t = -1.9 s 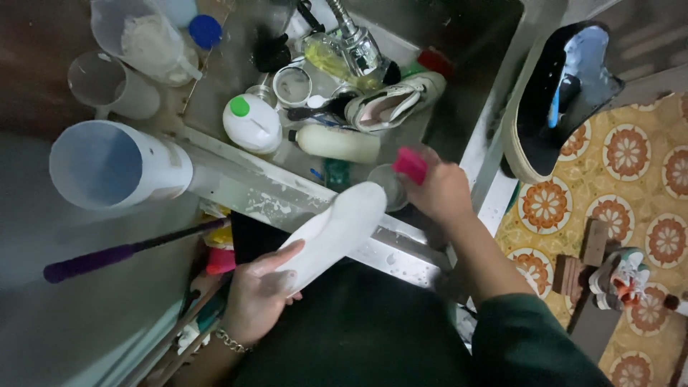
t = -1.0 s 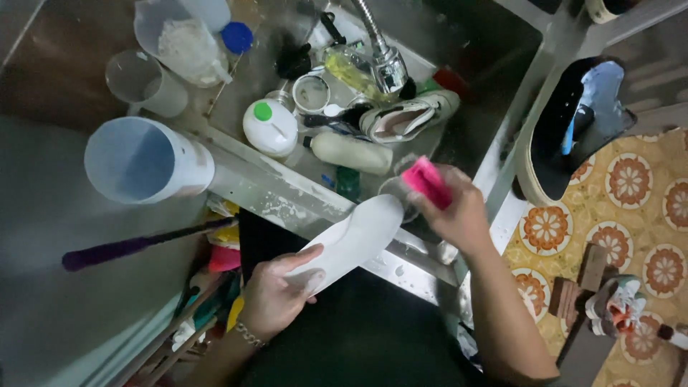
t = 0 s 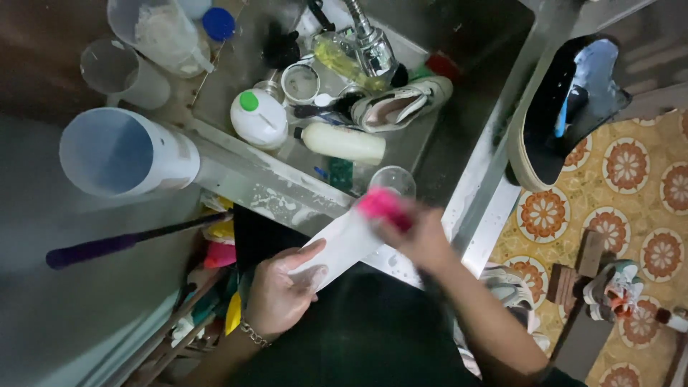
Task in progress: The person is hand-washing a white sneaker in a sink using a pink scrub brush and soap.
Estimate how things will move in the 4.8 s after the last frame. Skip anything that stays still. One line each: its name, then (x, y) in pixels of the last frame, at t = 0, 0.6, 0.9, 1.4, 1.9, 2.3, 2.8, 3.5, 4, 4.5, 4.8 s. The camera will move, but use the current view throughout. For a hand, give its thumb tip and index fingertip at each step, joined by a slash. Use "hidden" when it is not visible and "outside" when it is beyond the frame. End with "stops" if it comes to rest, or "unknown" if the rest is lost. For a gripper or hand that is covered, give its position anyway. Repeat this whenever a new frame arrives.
white shoe insole: (342, 243) (273, 190) (245, 189) (249, 189) (307, 129) (313, 82) stops
pink scrub brush: (385, 209) (399, 123) (410, 155) stops
clear spouted measuring cup: (161, 32) (161, 32) (161, 32) (219, 43) (406, 141) (407, 148) (368, 119) (352, 106) (341, 53) (357, 112) (378, 146)
bunch of white shoelaces: (163, 33) (163, 33) (163, 33) (218, 53) (407, 146) (404, 150) (367, 124) (348, 108) (357, 122) (367, 137) (373, 147)
left hand: (326, 271)/(323, 242) (250, 242)/(253, 205) (233, 236)/(225, 210) (240, 244)/(243, 217) (316, 176)/(298, 157) (332, 100)/(325, 98) (330, 115)/(313, 120) (275, 161)/(267, 176) (277, 168)/(268, 174) (274, 162)/(264, 173) (278, 161)/(280, 149)
right hand: (373, 223)/(375, 207) (374, 142)/(377, 136) (191, 51)/(206, 50) (253, 48)/(248, 53) (434, 150)/(428, 162) (430, 156)/(429, 168) (389, 121)/(388, 115) (359, 100)/(369, 108) (339, 44)/(355, 62) (358, 102)/(373, 107) (397, 143)/(395, 136)

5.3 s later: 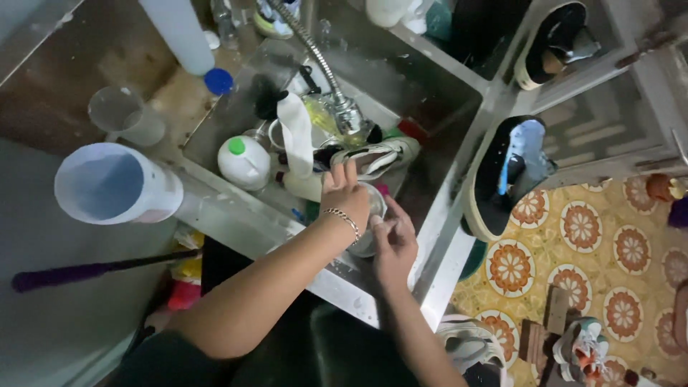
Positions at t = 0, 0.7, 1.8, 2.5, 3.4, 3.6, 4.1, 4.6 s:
clear spouted measuring cup: (371, 206) (393, 189) (401, 176) (218, 103) (169, 89) stops
bunch of white shoelaces: (344, 189) (346, 187) (317, 212) hidden (306, 208) stops
flexible chrome faucet with spray head: (347, 115) (347, 115) (347, 115) (347, 115) (347, 115) (347, 115) (347, 115) (305, 141)
left hand: (363, 201)/(358, 198) (320, 192)/(325, 183) (308, 195)/(309, 200) (244, 195)/(246, 191) (249, 202)/(250, 198) (251, 199)/(248, 191) stops
right hand: (375, 218)/(379, 235) (409, 201)/(410, 197) (417, 187)/(420, 181) (238, 102)/(249, 122) (248, 56)/(237, 4) (242, 40)/outside (300, 145)/(302, 136) (299, 143)/(306, 133)

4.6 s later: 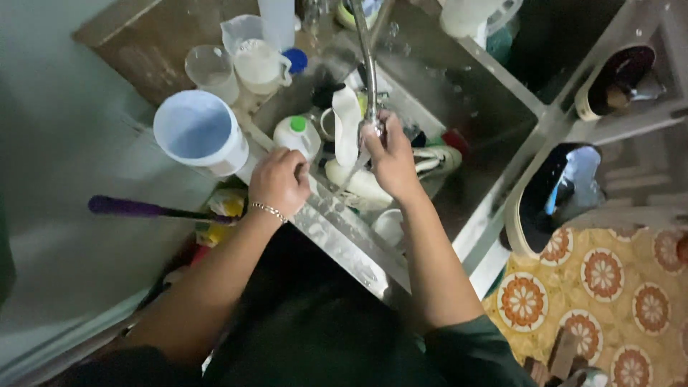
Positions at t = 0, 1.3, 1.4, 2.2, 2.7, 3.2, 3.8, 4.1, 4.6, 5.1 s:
bunch of white shoelaces: (360, 201) hidden hidden (372, 191) hidden hidden (375, 170) (370, 177) (381, 171) (380, 175)
flexible chrome faucet with spray head: (372, 127) (388, 133) stops
left hand: (304, 170)/(301, 168) (368, 183)/(369, 188) (372, 179)/(373, 188) (370, 181)/(368, 187) (377, 173)/(378, 173) (368, 160)/(368, 160) (377, 151)/(374, 165) (383, 155)/(380, 163) (386, 179)/(381, 172) (375, 145)/(374, 142)
right hand: (366, 127)/(371, 121) (371, 171)/(370, 166) (370, 174)/(375, 164) (379, 157)/(370, 154) (373, 182)/(375, 185) (366, 188)/(368, 190) (369, 182)/(373, 156) (373, 176)/(382, 169) (365, 183)/(376, 161) (382, 152)/(366, 158)

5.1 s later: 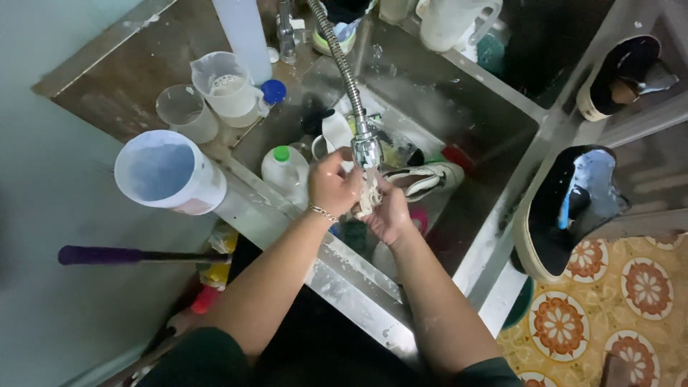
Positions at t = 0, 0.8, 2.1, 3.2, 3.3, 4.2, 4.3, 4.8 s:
bunch of white shoelaces: (369, 197) (380, 215) (403, 180) (431, 190) (416, 191) hidden hidden hidden
left hand: (358, 166)/(358, 163) (378, 193)/(378, 190) (404, 164)/(410, 178) (422, 166)/(441, 176) (423, 164)/(442, 174) (400, 182)/(434, 160) (420, 184)/(458, 169) (414, 147)/(440, 149)
right hand: (370, 172)/(355, 180) (374, 198)/(379, 207) (396, 171)/(412, 160) (426, 194)/(447, 164) (405, 196)/(415, 162) (433, 182)/(454, 149) (420, 198)/(444, 166) (389, 188)/(396, 154)

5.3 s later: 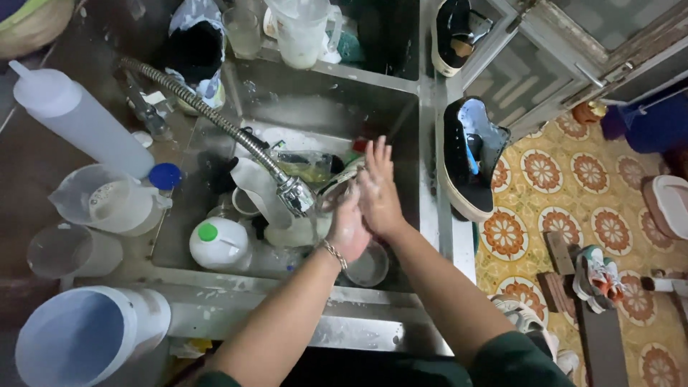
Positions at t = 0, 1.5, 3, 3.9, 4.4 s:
left hand: (351, 180)/(369, 170) (340, 173)/(365, 167) (307, 177)/(326, 176) (293, 176)/(305, 171) (339, 181)/(325, 176)
right hand: (361, 188)/(372, 142) (349, 191)/(359, 150) (351, 185)/(341, 176) (334, 168)/(332, 192) (342, 181)/(335, 190)

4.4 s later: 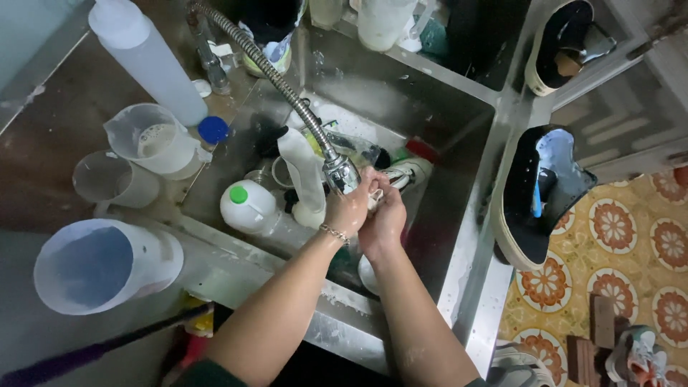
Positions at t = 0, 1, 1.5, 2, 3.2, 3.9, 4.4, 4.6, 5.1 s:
bunch of white shoelaces: (374, 197) (351, 201) (353, 206) (353, 202) (355, 206) (362, 190) (362, 198) (362, 200) (320, 242)
left hand: (381, 181)/(368, 170) (341, 182)/(343, 191) (356, 188)/(362, 191) (357, 182)/(367, 172) (350, 177)/(375, 168) (365, 178)/(372, 179) (366, 181)/(356, 207) (351, 178)/(338, 176) (314, 172)/(301, 173)
right hand: (384, 181)/(374, 189) (361, 175)/(347, 181) (380, 167)/(356, 183) (409, 170)/(412, 150) (378, 171)/(354, 188) (413, 177)/(377, 167) (369, 180)/(343, 182) (371, 178)/(359, 187) (353, 184)/(350, 186)

